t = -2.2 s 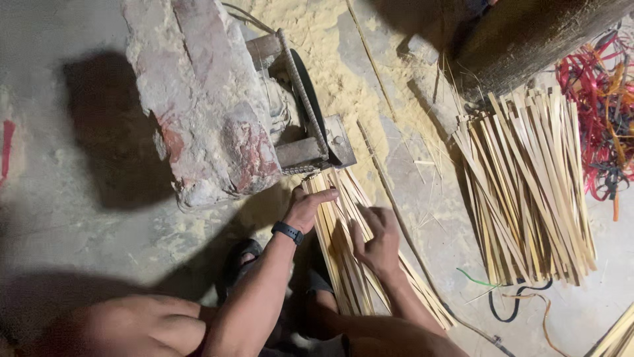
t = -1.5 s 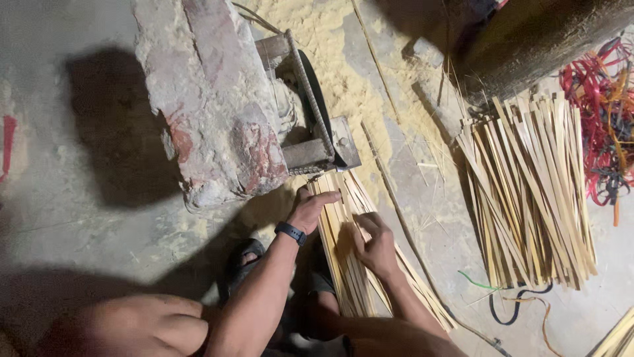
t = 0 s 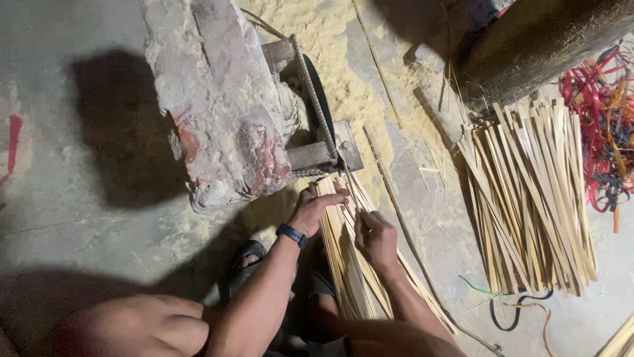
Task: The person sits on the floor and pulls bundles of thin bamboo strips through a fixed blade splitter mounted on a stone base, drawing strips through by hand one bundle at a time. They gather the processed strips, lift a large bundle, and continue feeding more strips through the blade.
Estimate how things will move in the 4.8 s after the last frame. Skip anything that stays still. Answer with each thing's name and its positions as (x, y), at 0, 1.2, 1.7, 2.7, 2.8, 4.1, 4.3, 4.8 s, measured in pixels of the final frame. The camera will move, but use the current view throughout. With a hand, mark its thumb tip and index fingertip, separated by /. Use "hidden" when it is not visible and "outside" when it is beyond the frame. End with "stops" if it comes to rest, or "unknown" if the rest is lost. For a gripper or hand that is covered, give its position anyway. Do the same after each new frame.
left hand: (341, 200)/(337, 197) (339, 197)/(314, 197) (337, 199)/(307, 195) (343, 194)/(336, 192) (343, 195)/(344, 192) (339, 195)/(330, 192) (338, 193)/(336, 190) (338, 192)/(310, 189)
right hand: (359, 216)/(356, 212) (360, 205)/(360, 196) (352, 189)/(352, 189) (363, 221)/(363, 208) (360, 220)/(357, 210) (352, 194)/(350, 187) (362, 201)/(360, 194) (352, 187)/(352, 180)

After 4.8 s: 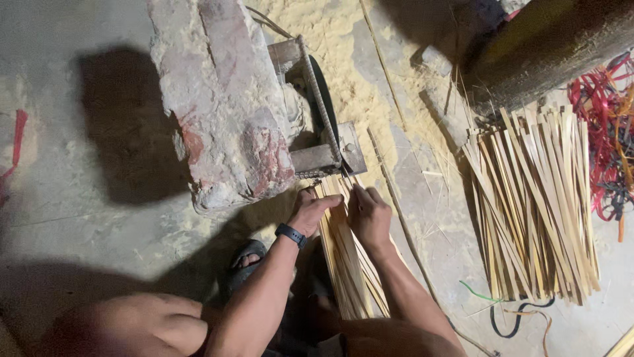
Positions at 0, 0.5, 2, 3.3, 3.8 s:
left hand: (339, 197)/(311, 193) (341, 198)/(341, 197) (346, 200)/(345, 196) (348, 204)/(340, 204) (339, 197)/(322, 193)
right hand: (353, 193)/(354, 186) (358, 219)/(357, 213) (366, 226)/(369, 213) (365, 226)/(368, 210) (354, 190)/(353, 181)

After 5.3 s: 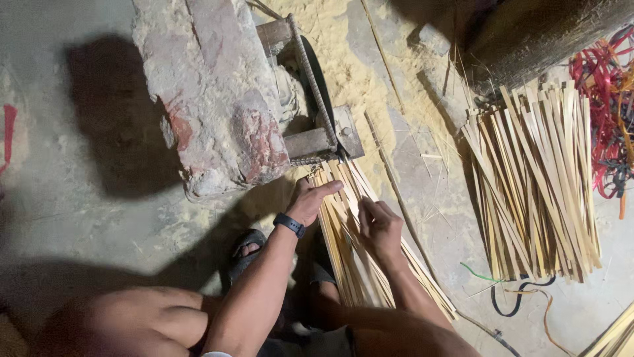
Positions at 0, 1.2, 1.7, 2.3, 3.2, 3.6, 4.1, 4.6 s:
left hand: (338, 186)/(313, 183) (337, 179)/(334, 191) (330, 194)/(325, 185) (337, 192)/(339, 185) (341, 188)/(315, 185) (334, 190)/(333, 187) (333, 188)/(324, 180) (341, 188)/(345, 186)
right hand: (362, 205)/(360, 199) (362, 195)/(357, 189) (361, 226)/(362, 222) (365, 213)/(365, 207) (358, 193)/(356, 187) (364, 213)/(368, 201) (353, 181)/(351, 176) (356, 216)/(353, 212)

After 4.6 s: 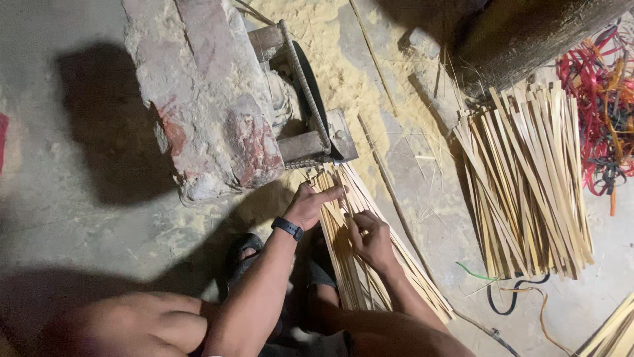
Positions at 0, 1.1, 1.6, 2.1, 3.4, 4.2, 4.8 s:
left hand: (337, 190)/(341, 188) (324, 198)/(331, 191) (331, 194)/(311, 188) (328, 190)/(317, 186) (336, 193)/(332, 194) (334, 190)/(334, 185) (337, 191)/(328, 192)
right hand: (352, 218)/(349, 214) (362, 217)/(358, 211) (364, 210)/(362, 198) (340, 186)/(340, 181) (356, 219)/(352, 210) (353, 211)/(352, 211) (356, 218)/(359, 207)

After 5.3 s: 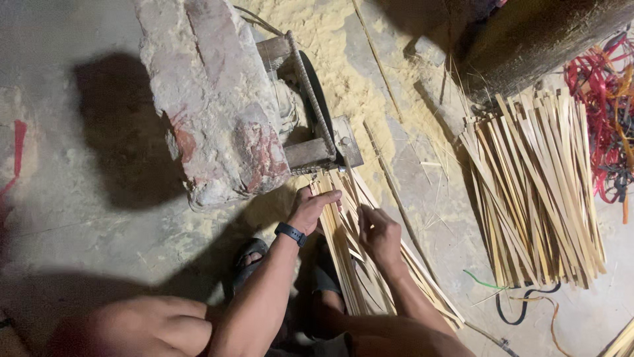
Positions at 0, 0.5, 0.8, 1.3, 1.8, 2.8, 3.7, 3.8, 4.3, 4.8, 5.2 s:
bundle of thin bamboo strips: (339, 244) (338, 243) (341, 242) (341, 244) (339, 243) (349, 230) (345, 241) stops
left hand: (337, 194)/(318, 191) (338, 195)/(325, 191) (342, 196)/(339, 189) (343, 197)/(330, 189) (337, 193)/(319, 193) (362, 176)/(331, 167) (344, 199)/(344, 187) (340, 201)/(337, 193) (348, 194)/(331, 189) (343, 190)/(342, 187) (341, 197)/(340, 189)
right hand: (361, 212)/(359, 206) (367, 212)/(366, 202) (361, 200)/(358, 195) (359, 226)/(358, 215) (357, 196)/(357, 187) (363, 204)/(364, 197) (360, 193)/(358, 194) (357, 187)/(354, 187) (360, 217)/(358, 212) (367, 206)/(364, 197) (357, 186)/(354, 185)

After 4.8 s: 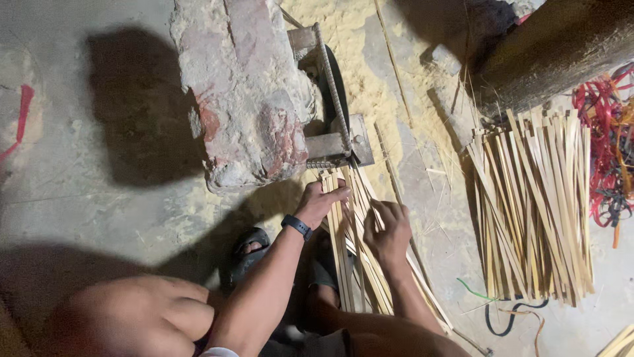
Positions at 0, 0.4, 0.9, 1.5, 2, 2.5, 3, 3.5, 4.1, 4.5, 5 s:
single bamboo strip: hidden hidden hidden (361, 236) (374, 222) hidden hidden hidden hidden hidden hidden
right hand: (371, 209)/(370, 199) (362, 188)/(359, 186) (364, 214)/(363, 209) (361, 226)/(360, 216) (363, 191)/(361, 183) (360, 191)/(356, 187) (363, 215)/(362, 215) (368, 213)/(370, 201) (358, 216)/(357, 210) (356, 187)/(356, 179) (363, 215)/(362, 211)

